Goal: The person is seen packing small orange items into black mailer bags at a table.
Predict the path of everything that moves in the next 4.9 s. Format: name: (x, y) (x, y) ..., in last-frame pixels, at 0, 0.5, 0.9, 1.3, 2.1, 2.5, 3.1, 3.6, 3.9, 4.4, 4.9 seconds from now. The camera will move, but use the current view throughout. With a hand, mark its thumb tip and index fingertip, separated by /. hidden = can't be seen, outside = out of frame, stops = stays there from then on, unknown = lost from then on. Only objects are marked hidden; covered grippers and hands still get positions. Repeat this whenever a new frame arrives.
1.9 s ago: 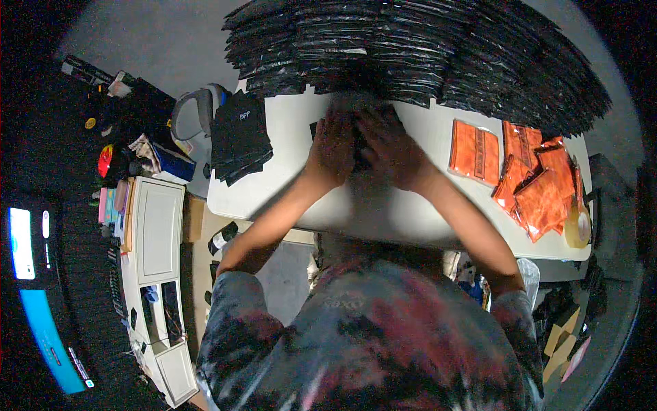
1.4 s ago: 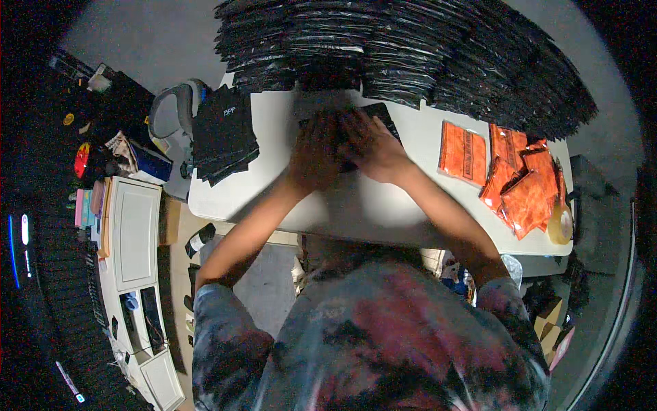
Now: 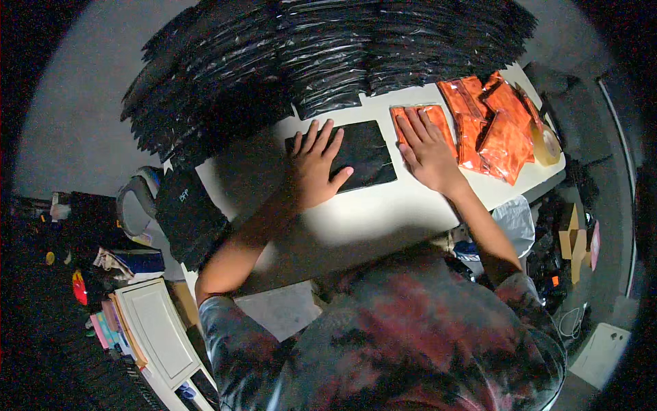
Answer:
black plastic mailer bag: (342, 159) (342, 159) (342, 159) (342, 159) (342, 159) (341, 161) (349, 163) (361, 161) (374, 160) (407, 152) (406, 156)
orange item in clear plastic wrap: (422, 134) (425, 137) (426, 148) (436, 163) (447, 152) (459, 157) (441, 160) (428, 169) (428, 172) (453, 175) (444, 181)
left hand: (345, 167)/(340, 130) (419, 176)/(422, 154) (416, 170)/(410, 161) (427, 170)/(421, 156) (429, 137)/(432, 123) (381, 153)/(377, 145) (385, 165)/(383, 156) (377, 150)/(377, 140) (395, 151)/(397, 142) (445, 170)/(448, 162) (414, 148)/(425, 126)
right hand: (402, 146)/(403, 115) (442, 172)/(441, 156) (448, 171)/(450, 159) (453, 174)/(455, 169) (468, 157)/(471, 145) (475, 172)/(478, 160) (459, 177)/(462, 164) (445, 183)/(446, 172) (443, 188)/(446, 177) (445, 179)/(448, 161) (439, 205)/(441, 154)

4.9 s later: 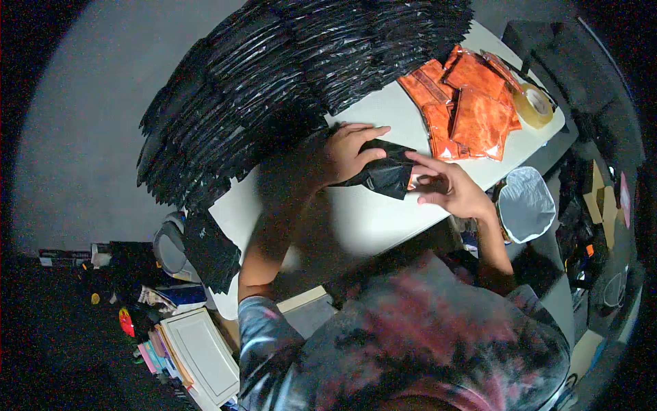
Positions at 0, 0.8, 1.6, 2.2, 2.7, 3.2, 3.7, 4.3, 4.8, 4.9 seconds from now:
black plastic mailer bag: (368, 164) (360, 119) (332, 88) (387, 75) (376, 117) (371, 168) (371, 146) (364, 134) (351, 119) (355, 132)
orange item in clear plastic wrap: (413, 179) (382, 86) hidden hidden hidden hidden hidden hidden hidden hidden
left hand: (382, 153)/(388, 128) (364, 113)/(345, 92) (329, 83)/(305, 67) (375, 136)/(374, 113) (358, 111)/(350, 111) (345, 139)/(344, 135) (340, 136)/(350, 128) (324, 127)/(335, 119) (333, 140)/(315, 132) (328, 151)/(298, 146)
right hand: (416, 203)/(407, 152) (383, 103)/(390, 100) (362, 132)/(371, 111) (406, 140)/(407, 110) (389, 96)/(403, 103) (406, 135)/(413, 137) (429, 126)/(399, 114) (416, 119)/(407, 112) (393, 128)/(409, 115) (394, 156)/(410, 140)

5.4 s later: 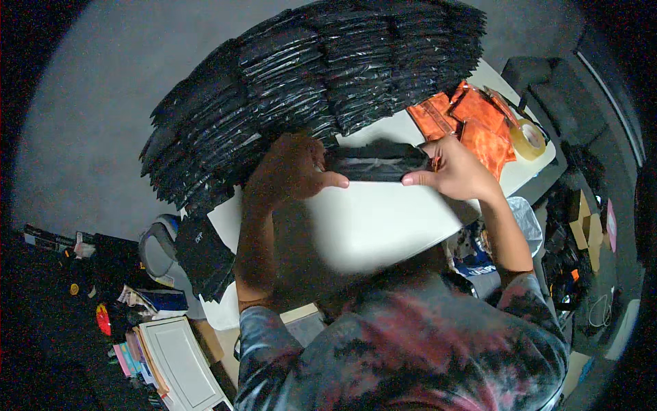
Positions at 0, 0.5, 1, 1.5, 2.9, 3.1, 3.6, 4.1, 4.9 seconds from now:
black plastic mailer bag: (377, 162) (381, 140) (378, 177) (374, 171) stops
left hand: (342, 179)/(315, 167) (347, 169)/(349, 160) (345, 200)/(360, 188) (368, 191)/(360, 171) (370, 200)/(359, 174) (370, 200)/(359, 173) (367, 201)/(358, 175) (368, 202)/(360, 168) (368, 201)/(361, 155)
right hand: (404, 187)/(418, 178) (427, 170)/(422, 163) (419, 204)/(416, 199) (401, 187)/(413, 186) (417, 171)/(410, 166) (410, 178)/(406, 166) (403, 183)/(400, 167) (403, 188)/(401, 166) (413, 197)/(414, 183)

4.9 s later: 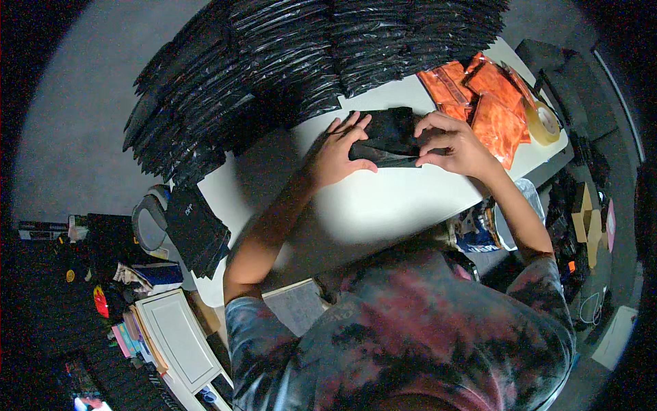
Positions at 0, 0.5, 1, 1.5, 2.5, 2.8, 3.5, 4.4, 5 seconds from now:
left hand: (373, 169)/(367, 119) (373, 169)/(365, 131) (373, 171)/(364, 137) (373, 171)/(366, 132) (377, 156)/(368, 133) (373, 157)/(367, 119) (373, 155)/(367, 120) (371, 149)/(363, 117) (368, 150)/(365, 122)
right hand: (422, 169)/(424, 154) (415, 167)/(411, 145) (412, 166)/(419, 144) (414, 163)/(419, 147) (399, 146)/(396, 118) (380, 150)/(375, 118) (393, 142)/(399, 125) (396, 134)/(390, 107) (382, 145)/(379, 111)

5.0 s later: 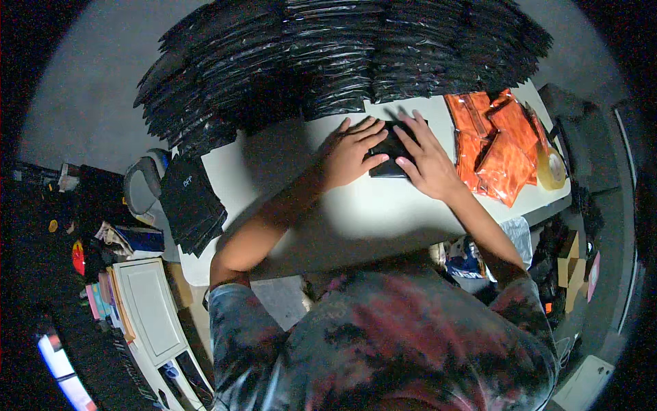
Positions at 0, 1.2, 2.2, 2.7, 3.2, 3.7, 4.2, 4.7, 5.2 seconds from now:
black plastic mailer bag: (397, 149) (335, 167) (343, 159) (396, 154) stops
small strip of clear tape: hidden hidden (266, 274) (328, 224) (403, 162) (410, 158) (413, 149) (399, 144) (405, 149)
left hand: (382, 158)/(384, 130) (306, 171)/(311, 152) (256, 272)/(266, 274) (335, 262)/(328, 261) (400, 160)/(398, 166) (400, 158)/(399, 163) (390, 151)/(393, 130) (376, 157)/(384, 137) (380, 161)/(396, 150)
right hand: (398, 157)/(401, 123) (367, 159)/(347, 159) (370, 160)/(347, 153) (426, 162)/(406, 154) (423, 166)/(413, 149) (417, 160)/(419, 156) (427, 144)/(428, 143) (412, 145)/(413, 146) (410, 148)/(414, 149)

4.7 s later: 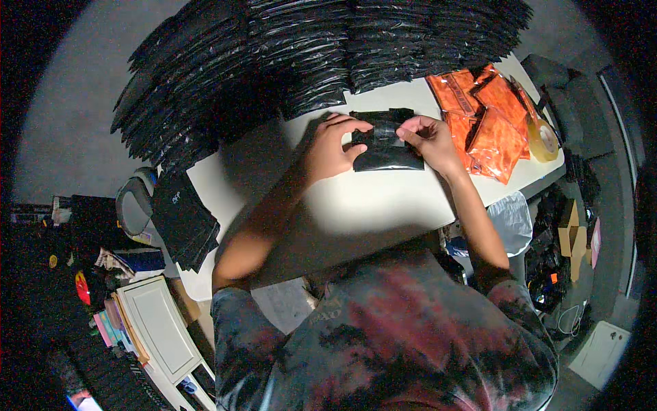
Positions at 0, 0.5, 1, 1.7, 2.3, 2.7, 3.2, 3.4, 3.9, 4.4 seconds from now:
black plastic mailer bag: (386, 140) (386, 140) (387, 140) (384, 135) (378, 148) (377, 148) (380, 150) (375, 166) (269, 144) (197, 31)
left hand: (363, 149)/(369, 128) (367, 153)/(382, 140) (366, 152)/(378, 139) (365, 136)/(367, 103) (390, 143)/(385, 114) (397, 154)/(378, 114) (389, 148)/(365, 111) (383, 210)/(371, 169) (237, 130)/(230, 123) (209, 38)/(202, 9)
right hand: (399, 133)/(400, 133) (397, 136)/(401, 135) (394, 146)/(397, 116) (399, 166)/(389, 152) (369, 167)/(366, 131) (364, 174)/(362, 132) (367, 173)/(363, 130) (397, 209)/(385, 174) (437, 196)/(435, 171) (438, 196)/(435, 177)

